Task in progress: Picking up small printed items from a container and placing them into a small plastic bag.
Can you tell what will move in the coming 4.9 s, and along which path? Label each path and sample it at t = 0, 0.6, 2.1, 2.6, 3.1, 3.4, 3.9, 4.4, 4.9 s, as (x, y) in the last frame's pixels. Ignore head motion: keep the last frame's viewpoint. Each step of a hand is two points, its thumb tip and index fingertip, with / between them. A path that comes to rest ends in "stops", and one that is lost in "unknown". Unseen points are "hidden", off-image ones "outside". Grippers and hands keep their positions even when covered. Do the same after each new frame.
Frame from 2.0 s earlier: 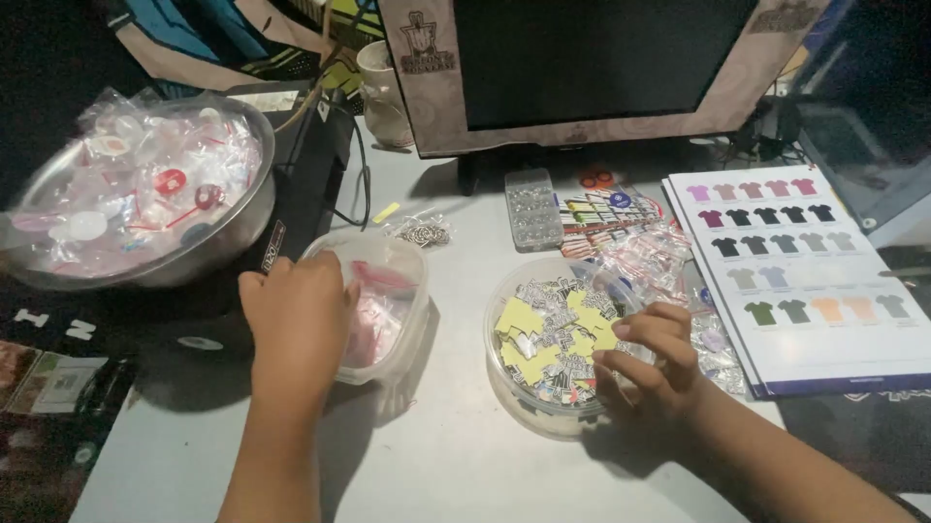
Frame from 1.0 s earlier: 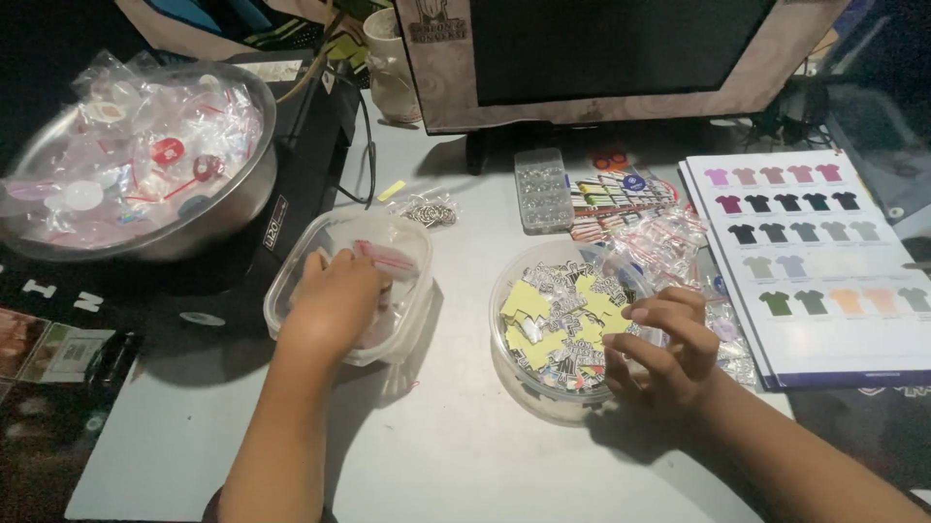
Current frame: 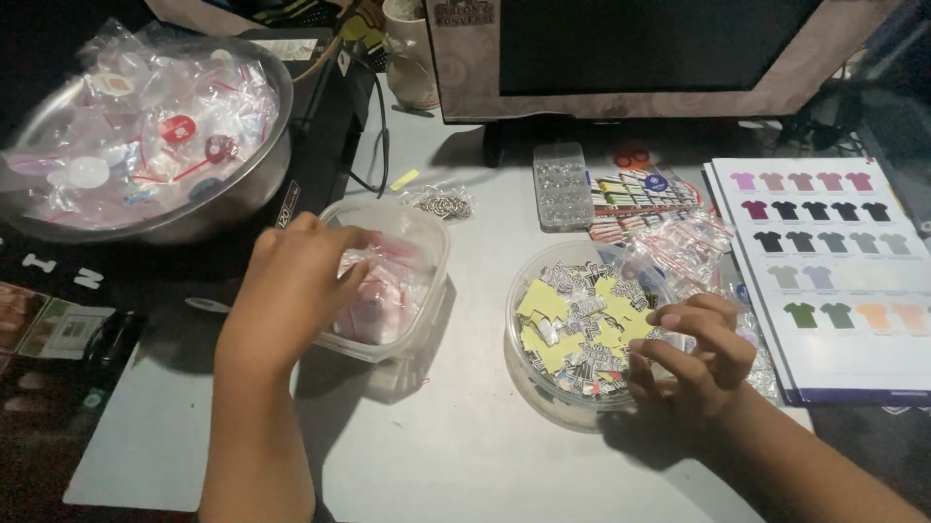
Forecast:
small clear zip bag with red round item: (364, 259) hidden (581, 315) (577, 295) (581, 322) (580, 323) (579, 317) (583, 334) (583, 326)
left hand: (365, 268)/(372, 245) (328, 298)/(355, 290) (564, 323)/(567, 319) (528, 313)/(531, 315) (569, 329)/(569, 322) (570, 327)/(563, 317) (573, 321)/(560, 321) (596, 352)/(573, 344) (579, 341)/(570, 345)
right hand: (619, 394)/(640, 374) (639, 356)/(643, 354) (603, 330)/(601, 325) (629, 297)/(622, 275) (604, 316)/(598, 309) (606, 314)/(600, 307) (604, 314)/(599, 305) (591, 345)/(598, 357) (595, 340)/(594, 340)

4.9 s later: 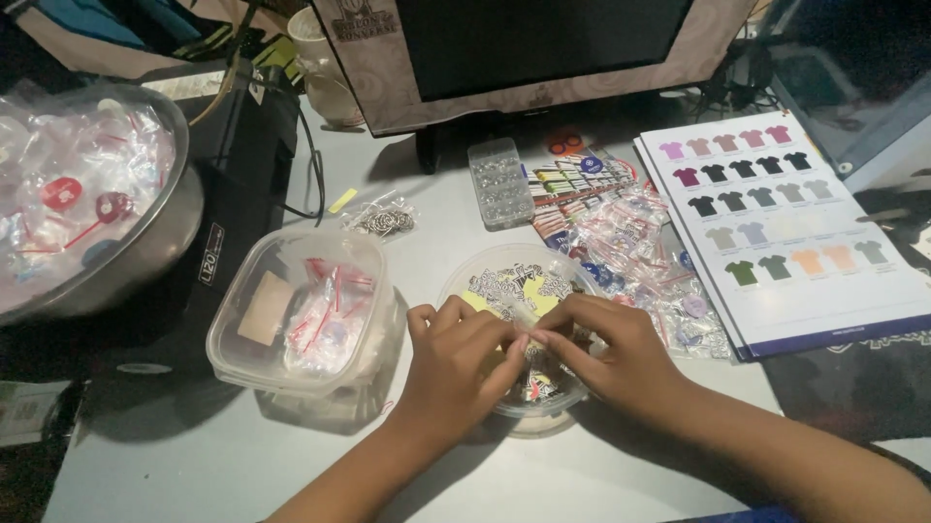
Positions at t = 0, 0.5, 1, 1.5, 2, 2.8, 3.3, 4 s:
small clear zip bag with red round item: (524, 325) (520, 345) (528, 328) (524, 334) (518, 340) (492, 320) stops
left hand: (521, 341)/(513, 347) (529, 355)/(503, 371) (546, 352)/(522, 302) (532, 341)/(522, 301) (528, 343)/(517, 301) (513, 336)/(497, 284) (506, 331)/(496, 271) (505, 331)/(496, 283)
right hand: (536, 338)/(537, 337) (534, 357)/(546, 361) (553, 320)/(554, 314) (544, 338)/(548, 329) (540, 352)/(534, 340) (549, 336)/(544, 302) (544, 327)/(543, 295) (557, 297)/(557, 289)

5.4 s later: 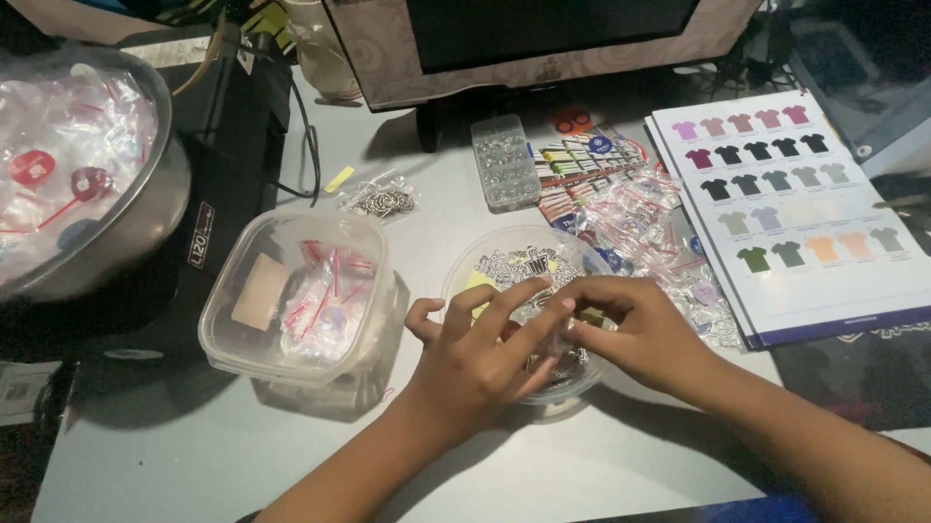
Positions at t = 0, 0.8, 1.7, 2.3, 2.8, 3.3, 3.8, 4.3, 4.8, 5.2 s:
small clear zip bag with red round item: (548, 328) (555, 343) (486, 291) (491, 293) (491, 290) (493, 289) (495, 292) (510, 297) (521, 306) (523, 308)
small black-and-white printed sticker: hidden hidden hidden hidden (534, 248) (538, 263) (547, 271) (545, 282) (558, 291) (554, 287)
left hand: (558, 338)/(566, 301) (568, 356)/(566, 313) (508, 311)/(488, 249) (516, 314)/(495, 251) (513, 318)/(494, 253) (514, 314)/(495, 253) (510, 316)/(500, 254) (516, 319)/(512, 262) (520, 320)/(527, 276) (524, 327)/(532, 281)
right hand: (563, 326)/(550, 316) (561, 336)/(561, 333) (543, 303)/(537, 275) (529, 308)/(530, 291) (551, 267)/(548, 253) (550, 270)/(543, 264) (549, 300)/(566, 286) (535, 305)/(531, 307) (535, 311)/(538, 317) (534, 304)/(540, 301)

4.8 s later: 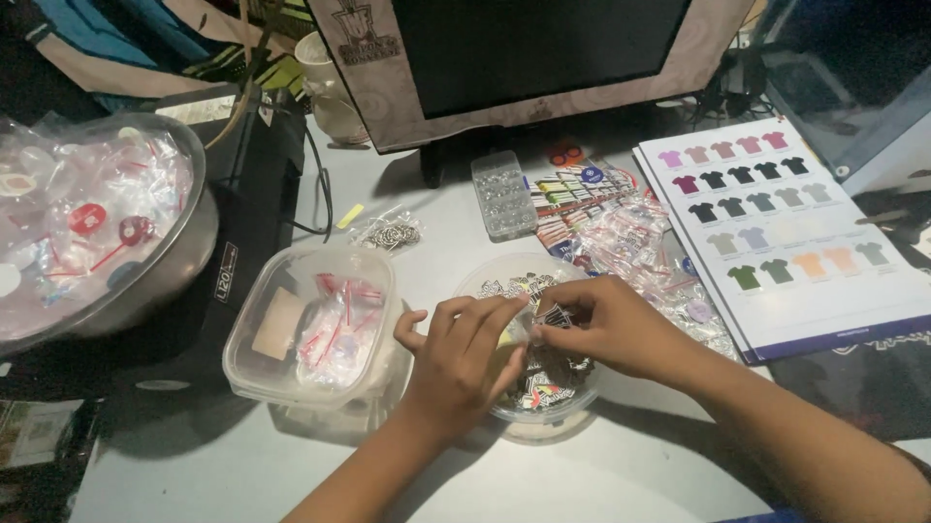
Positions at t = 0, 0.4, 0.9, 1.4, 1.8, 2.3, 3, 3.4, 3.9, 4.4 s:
small clear zip bag with red round item: (519, 328) (521, 330) (531, 345) (524, 339) (531, 348) (538, 350) (531, 335) (521, 311) (529, 319) (534, 326)
left hand: (519, 342)/(522, 300) (523, 348)/(527, 305) (537, 362)/(538, 313) (541, 360)/(531, 301) (545, 368)/(541, 314) (552, 370)/(547, 317) (545, 362)/(530, 299) (495, 320)/(485, 298) (506, 326)/(493, 317) (512, 331)/(502, 319)
right hand: (532, 333)/(536, 339) (532, 326)/(537, 323) (536, 341)/(525, 331) (526, 334)/(504, 328) (539, 346)/(522, 338) (535, 351)/(527, 345) (531, 334)/(511, 318) (539, 310)/(533, 296) (534, 314)/(540, 298) (532, 324)/(539, 310)

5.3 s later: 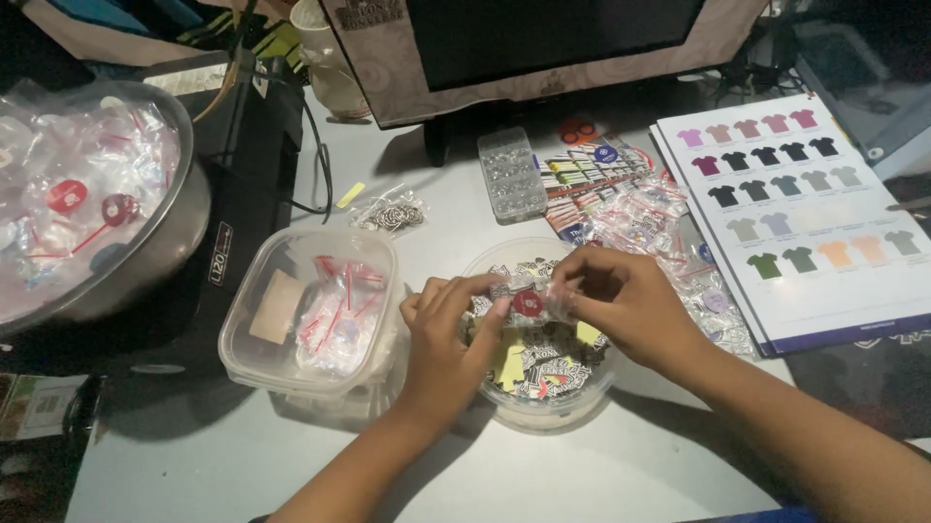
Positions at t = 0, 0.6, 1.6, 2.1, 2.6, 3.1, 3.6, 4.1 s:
small clear zip bag with red round item: (529, 301) (525, 316) (513, 312) (524, 324) (526, 324) (526, 329) (521, 314) (513, 299)
small black-and-white printed sticker: hidden hidden (566, 273) (553, 296) (550, 301) (548, 311) (550, 296) hidden
left hand: (506, 305)/(498, 274) (514, 324)/(509, 290) (544, 346)/(511, 282) (551, 357)/(524, 294) (556, 362)/(529, 294) (563, 359)/(535, 287) (546, 349)/(510, 276) (535, 335)/(523, 325)
right hand: (554, 306)/(547, 289) (551, 285)/(548, 285) (558, 284)/(562, 252) (545, 314)/(546, 263) (536, 324)/(531, 280) (532, 330)/(513, 311) (537, 307)/(548, 319) (533, 318)/(542, 322)

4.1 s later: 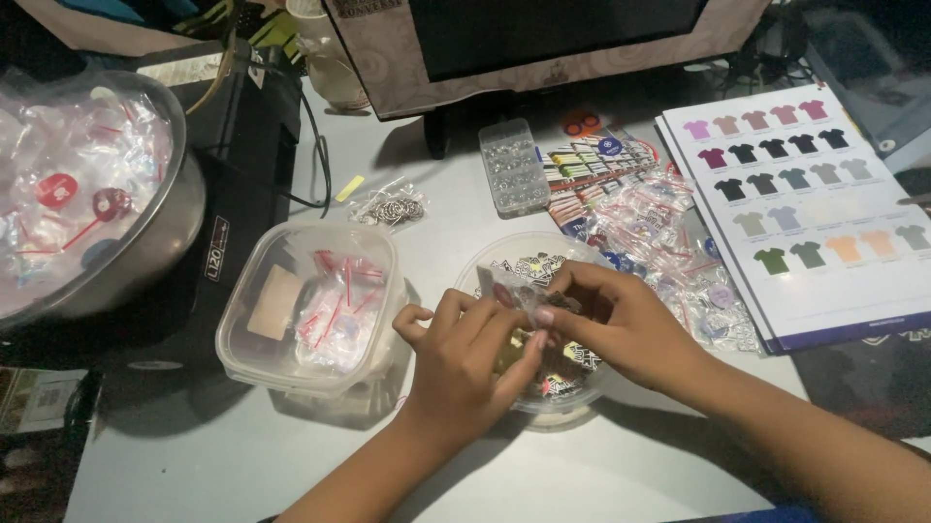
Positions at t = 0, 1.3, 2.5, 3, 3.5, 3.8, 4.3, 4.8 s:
small clear zip bag with red round item: (515, 296) (514, 304) (524, 304) (529, 303) (534, 309) (530, 320) (519, 306) (518, 305)
left hand: (538, 333)/(525, 323) (534, 342)/(492, 277) (512, 313)/(497, 300) (516, 313)/(500, 299) (527, 322)/(517, 295) (511, 310)/(512, 306) (498, 302)/(495, 299) (499, 302)/(495, 296)
right hand: (535, 316)/(545, 320) (541, 312)/(550, 315) (547, 298)/(550, 300) (547, 294)/(551, 300) (546, 319)/(551, 307) (541, 329)/(533, 303) (557, 295)/(561, 271) (553, 295)/(546, 280)

